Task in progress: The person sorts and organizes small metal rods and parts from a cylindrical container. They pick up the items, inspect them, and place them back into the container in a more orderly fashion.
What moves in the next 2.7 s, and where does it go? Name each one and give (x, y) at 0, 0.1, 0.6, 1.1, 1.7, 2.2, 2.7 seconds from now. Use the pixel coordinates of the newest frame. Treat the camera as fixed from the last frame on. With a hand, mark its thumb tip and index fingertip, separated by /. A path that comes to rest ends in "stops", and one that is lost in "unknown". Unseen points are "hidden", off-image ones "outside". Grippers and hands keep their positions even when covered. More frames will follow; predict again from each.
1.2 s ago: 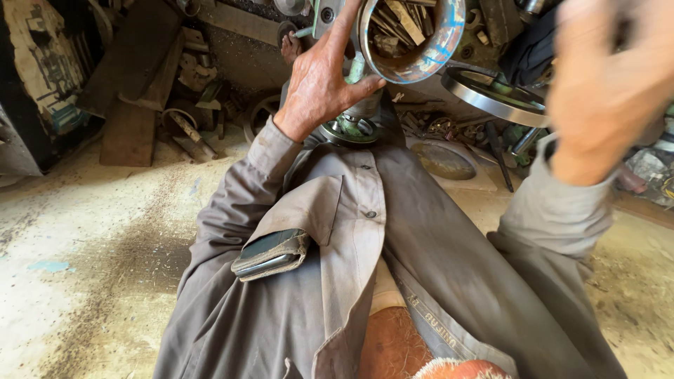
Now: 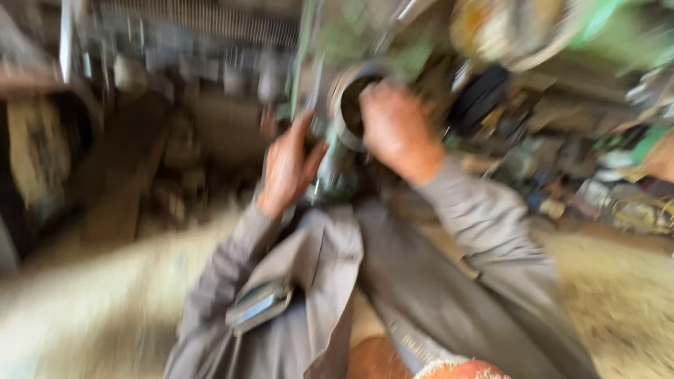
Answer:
small metal rod: hidden hidden hidden (370, 110) (362, 136) (364, 144) (373, 169)
left hand: (327, 144)/(311, 107) (326, 143)/(313, 110) (326, 145)/(318, 116) (349, 136)/(349, 113) (354, 160)/(355, 154) (358, 167)/(370, 160) (355, 179)/(361, 170)
right hand: (373, 111)/(371, 101) (359, 104)/(360, 97) (363, 99)/(358, 87) (380, 104)/(377, 93) (379, 141)/(379, 112) (377, 143)/(381, 116) (395, 166)/(392, 159)

